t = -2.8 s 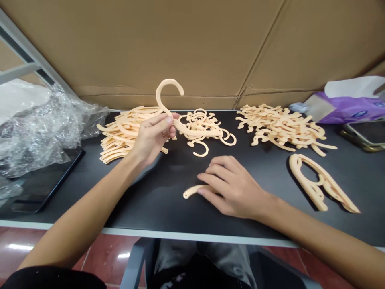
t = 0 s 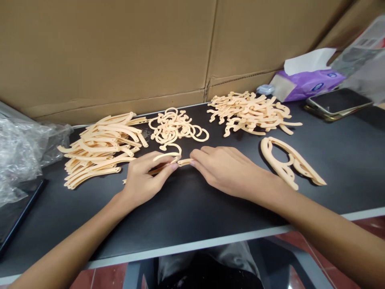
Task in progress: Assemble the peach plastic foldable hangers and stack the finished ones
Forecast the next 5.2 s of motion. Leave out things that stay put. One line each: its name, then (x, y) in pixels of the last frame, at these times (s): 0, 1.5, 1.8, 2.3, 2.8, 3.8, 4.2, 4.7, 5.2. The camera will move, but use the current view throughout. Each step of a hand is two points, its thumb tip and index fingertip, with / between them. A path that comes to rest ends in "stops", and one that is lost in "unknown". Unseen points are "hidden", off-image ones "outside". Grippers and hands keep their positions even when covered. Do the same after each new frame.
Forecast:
peach hanger hook with attached arm: (164, 163) (172, 165) (175, 167) (173, 176) (172, 177) (173, 173) (174, 175) (164, 177) (166, 182)
peach curved hanger arm: (197, 161) (201, 158) (202, 158) (202, 162) (202, 161) (203, 157) (203, 160) (203, 164) (203, 167)
left hand: (175, 164)/(175, 164) (177, 168)/(175, 168) (181, 172)/(180, 172) (184, 180)/(182, 180) (182, 181)/(181, 179) (184, 181)/(182, 180) (183, 180)/(179, 180) (183, 178)/(180, 180) (181, 177)/(183, 182)
right hand: (193, 162)/(197, 165) (197, 161)/(201, 162) (198, 160)/(199, 160) (199, 166)/(203, 169) (203, 162)/(201, 167) (200, 160)/(198, 163) (199, 161)/(198, 165) (199, 164)/(199, 168) (206, 164)/(206, 172)

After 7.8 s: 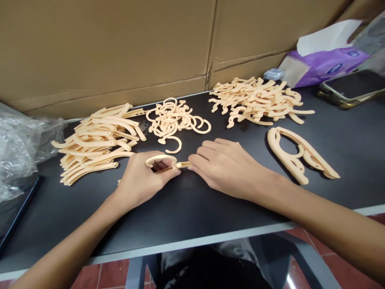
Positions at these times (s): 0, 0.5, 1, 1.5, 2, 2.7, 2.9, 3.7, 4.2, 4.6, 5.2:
peach hanger hook with attached arm: (162, 164) (177, 153) (177, 159) (174, 164) stops
peach curved hanger arm: (197, 163) (198, 153) (196, 163) (207, 162) stops
left hand: (179, 170)/(175, 172) (174, 162)/(170, 164) (173, 170)/(163, 176) (181, 227)/(180, 209) (193, 242)/(182, 199) (196, 248)/(180, 202) (194, 249)/(179, 202) (199, 254)/(177, 199) (196, 248)/(179, 200) (197, 246)/(178, 200) (193, 243)/(179, 200)
right hand: (193, 163)/(199, 167) (193, 153)/(196, 158) (188, 160)/(196, 163) (222, 207)/(217, 198) (214, 234)/(211, 188) (213, 232)/(212, 190) (214, 234)/(211, 191) (209, 241)/(213, 187) (207, 242)/(212, 188) (206, 236)/(212, 187) (210, 240)/(212, 190)

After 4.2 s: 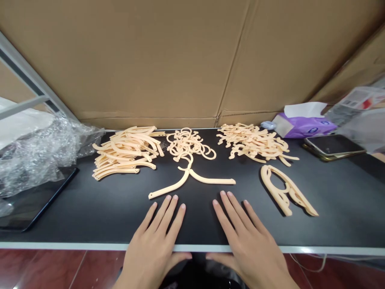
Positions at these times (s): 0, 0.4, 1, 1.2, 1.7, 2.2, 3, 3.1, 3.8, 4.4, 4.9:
peach hanger hook with attached arm: (183, 179) (183, 179) (183, 179) (183, 179) (187, 169) (187, 170) (177, 176) (178, 176) (169, 177) (158, 179) (155, 172)
peach curved hanger arm: (212, 181) (212, 181) (212, 181) (212, 181) (212, 181) (211, 180) (203, 180) (203, 179) (202, 183) (195, 178) (192, 175)
small wavy peach hanger clip: hidden hidden hidden hidden hidden (235, 153) (225, 158) (225, 158) (224, 155) (218, 160) (216, 158)
left hand: (194, 253)/(185, 207) (195, 252)/(185, 206) (191, 250)/(185, 206) (184, 241)/(186, 207) (187, 177)/(191, 172) (184, 178)/(188, 172) (185, 177)/(177, 183) (186, 177)/(182, 181) (211, 179)/(208, 183) (203, 177)/(205, 179) (198, 174)/(198, 180)
right hand: (204, 249)/(214, 202) (203, 245)/(214, 202) (206, 250)/(213, 203) (215, 225)/(213, 198) (228, 145)/(227, 151) (235, 152)/(227, 152) (222, 158)/(216, 157) (224, 157)/(220, 155) (221, 155)/(223, 159) (224, 157)/(222, 161) (215, 160)/(217, 165)

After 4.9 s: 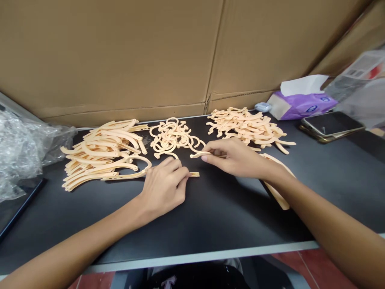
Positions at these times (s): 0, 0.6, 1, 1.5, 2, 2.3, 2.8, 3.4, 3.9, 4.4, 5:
peach curved hanger arm: (179, 174) (180, 174) (180, 175) (179, 175) (180, 176) (180, 176) (180, 176) (181, 175) (181, 176) (182, 177) (185, 168)
small wavy peach hanger clip: (204, 153) (212, 158) (211, 165) (210, 168) (209, 170) (208, 170) (210, 170) (207, 172) (206, 174) (206, 174) (216, 159)
left hand: (184, 173)/(185, 181) (189, 174)/(189, 177) (191, 176)/(190, 178) (192, 175)/(189, 180) (192, 176)/(190, 182) (192, 176)/(190, 182) (193, 176)/(190, 182) (192, 176)/(190, 181) (191, 176)/(190, 183) (192, 177)/(190, 184) (188, 175)/(197, 168)
right hand: (203, 157)/(205, 162) (209, 163)/(209, 164) (206, 172)/(206, 174) (202, 175)/(212, 178) (201, 174)/(211, 181) (202, 174)/(212, 180) (202, 172)/(214, 178) (201, 172)/(217, 177) (206, 174)/(220, 181) (203, 175)/(220, 180) (211, 163)/(211, 170)

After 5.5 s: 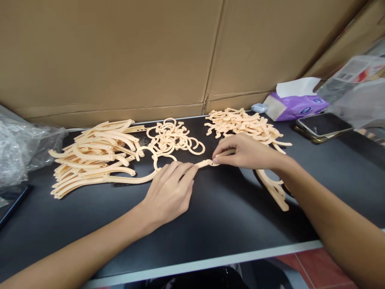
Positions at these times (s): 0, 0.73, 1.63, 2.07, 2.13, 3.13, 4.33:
peach hanger hook with attached arm: (145, 178) (146, 180) (151, 183) (152, 185) (151, 186) (148, 183) (159, 191)
peach curved hanger arm: (192, 168) (197, 170) (200, 168) (202, 168) (202, 168) (191, 176) (200, 176)
small wavy peach hanger clip: (223, 156) (225, 155) (229, 149) (229, 146) (228, 146) hidden (231, 154)
small wavy peach hanger clip: hidden (246, 144) (244, 142) (234, 128) (223, 135) (185, 165) (139, 134)
left hand: (190, 180)/(197, 170) (190, 180)/(195, 175) (194, 184)/(203, 178) (193, 184)/(205, 176) (192, 183)/(204, 175) (182, 169)/(189, 164) (145, 129)/(142, 127)
right hand: (215, 161)/(213, 163) (246, 136)/(247, 141) (243, 141)/(240, 143) (236, 126)/(234, 125) (229, 130)/(231, 131) (191, 176)/(193, 169) (182, 186)/(182, 186)

